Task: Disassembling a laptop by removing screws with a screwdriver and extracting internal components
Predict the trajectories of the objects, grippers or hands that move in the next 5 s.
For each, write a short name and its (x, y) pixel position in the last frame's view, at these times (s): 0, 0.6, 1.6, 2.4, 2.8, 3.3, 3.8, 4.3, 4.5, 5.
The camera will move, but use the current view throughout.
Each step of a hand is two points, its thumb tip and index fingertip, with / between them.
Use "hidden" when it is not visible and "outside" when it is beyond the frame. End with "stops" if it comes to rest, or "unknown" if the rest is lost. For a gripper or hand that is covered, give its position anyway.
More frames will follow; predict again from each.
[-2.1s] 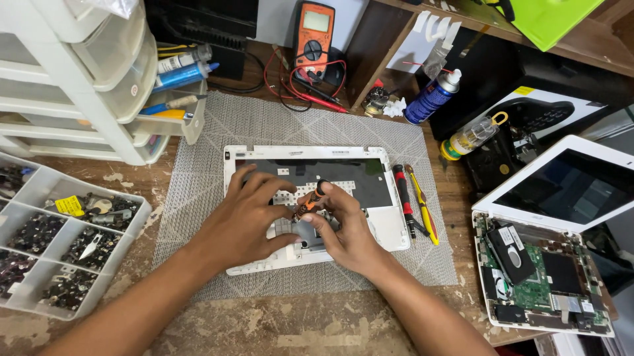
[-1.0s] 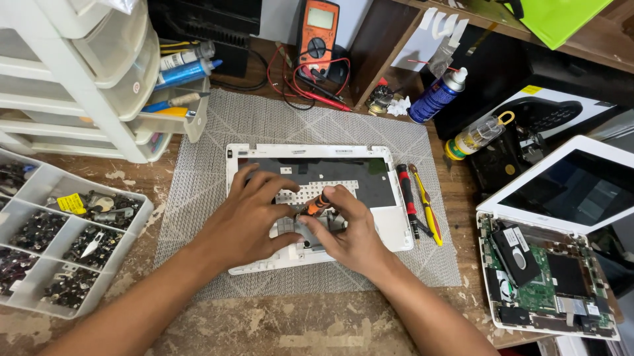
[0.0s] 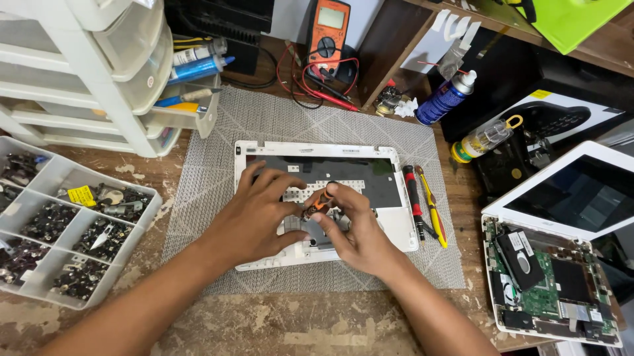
right hand: (321, 218)/(327, 189) (317, 219)/(330, 194) (314, 216)/(341, 186) (313, 219)/(329, 182) (324, 215)/(336, 179) stops

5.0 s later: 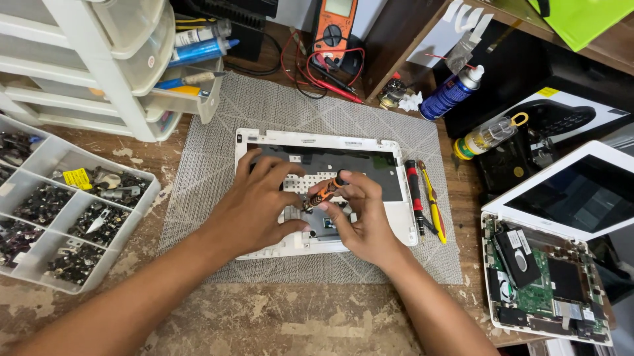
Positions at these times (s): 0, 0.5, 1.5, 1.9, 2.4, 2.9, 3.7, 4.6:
left hand: (304, 230)/(296, 212) (304, 229)/(296, 214) (304, 229)/(294, 213) (304, 228)/(295, 210) (303, 227)/(297, 207) (304, 228)/(295, 209) (303, 228)/(296, 210) (301, 228)/(300, 195)
right hand: (323, 208)/(341, 173) (327, 207)/(346, 170) (326, 206)/(347, 168) (327, 206)/(353, 171) (328, 209)/(354, 171) (324, 211)/(354, 174) (325, 212)/(353, 177) (322, 210)/(352, 171)

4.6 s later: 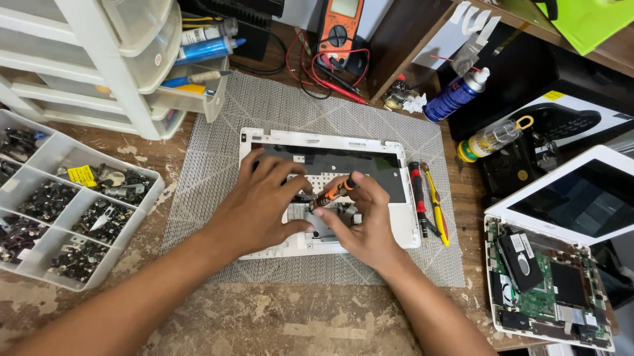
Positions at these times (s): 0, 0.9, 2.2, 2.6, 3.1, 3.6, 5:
orange and black screwdriver: (334, 193) (335, 192) (365, 172) (361, 177) (364, 176) (371, 178) (373, 176)
left hand: (304, 228)/(303, 195) (304, 228)/(302, 195) (315, 208)/(318, 202) (322, 211)/(319, 210) (322, 209)/(319, 213) (317, 204)/(318, 204) (274, 194)/(272, 192)
right hand: (326, 210)/(357, 172) (329, 210)/(356, 173) (362, 185)/(395, 145) (360, 188)/(389, 151) (361, 190)/(395, 150) (362, 193)/(407, 155) (364, 189)/(414, 152)

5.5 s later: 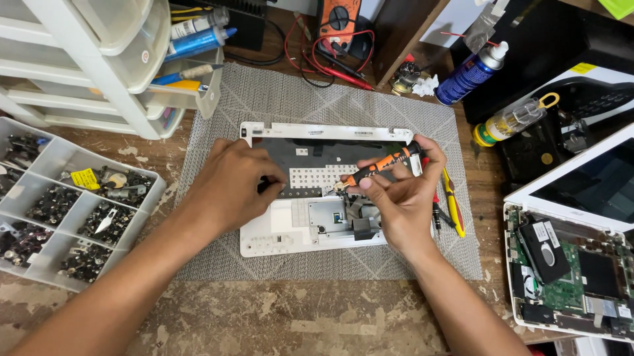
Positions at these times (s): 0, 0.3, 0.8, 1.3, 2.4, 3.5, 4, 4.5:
orange and black screwdriver: (377, 166) (377, 166) (376, 167) (377, 167) (374, 169) (343, 175) (350, 170) (366, 167)
left hand: (276, 189)/(280, 184) (275, 190)/(281, 186) (273, 189)/(279, 185) (273, 187)/(280, 184) (282, 187)/(287, 189) (275, 175)/(279, 177) (280, 175)/(287, 176) (297, 175)/(299, 186)
right hand: (367, 182)/(419, 139) (368, 181)/(419, 139) (367, 182)/(416, 139) (367, 182)/(418, 139) (362, 187)/(414, 142) (340, 186)/(373, 162) (350, 179)/(388, 154) (363, 176)/(407, 151)

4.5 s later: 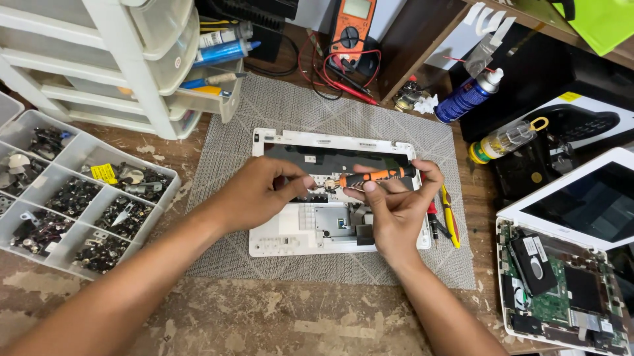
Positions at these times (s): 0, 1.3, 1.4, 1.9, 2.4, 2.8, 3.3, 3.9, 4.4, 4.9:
left hand: (309, 180)/(310, 191) (311, 198)/(312, 189) (314, 198)/(314, 188) (316, 192)/(315, 191) (315, 192)/(315, 195) (309, 193)/(309, 195) (291, 190)/(295, 190) (286, 191)/(294, 188) (287, 188)/(295, 185) (281, 205)/(280, 199)

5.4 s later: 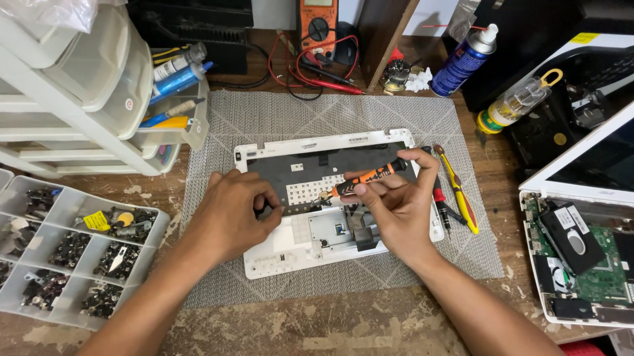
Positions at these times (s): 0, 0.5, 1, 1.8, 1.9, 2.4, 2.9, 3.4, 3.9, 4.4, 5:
left hand: (277, 214)/(273, 212) (274, 210)/(273, 206) (277, 206)/(277, 203) (284, 217)/(284, 212) (284, 216)/(284, 213) (284, 216)/(285, 212) (272, 212)/(277, 210) (276, 212)/(279, 210) (274, 202)/(278, 196) (277, 207)/(280, 201) (280, 208)/(282, 200)

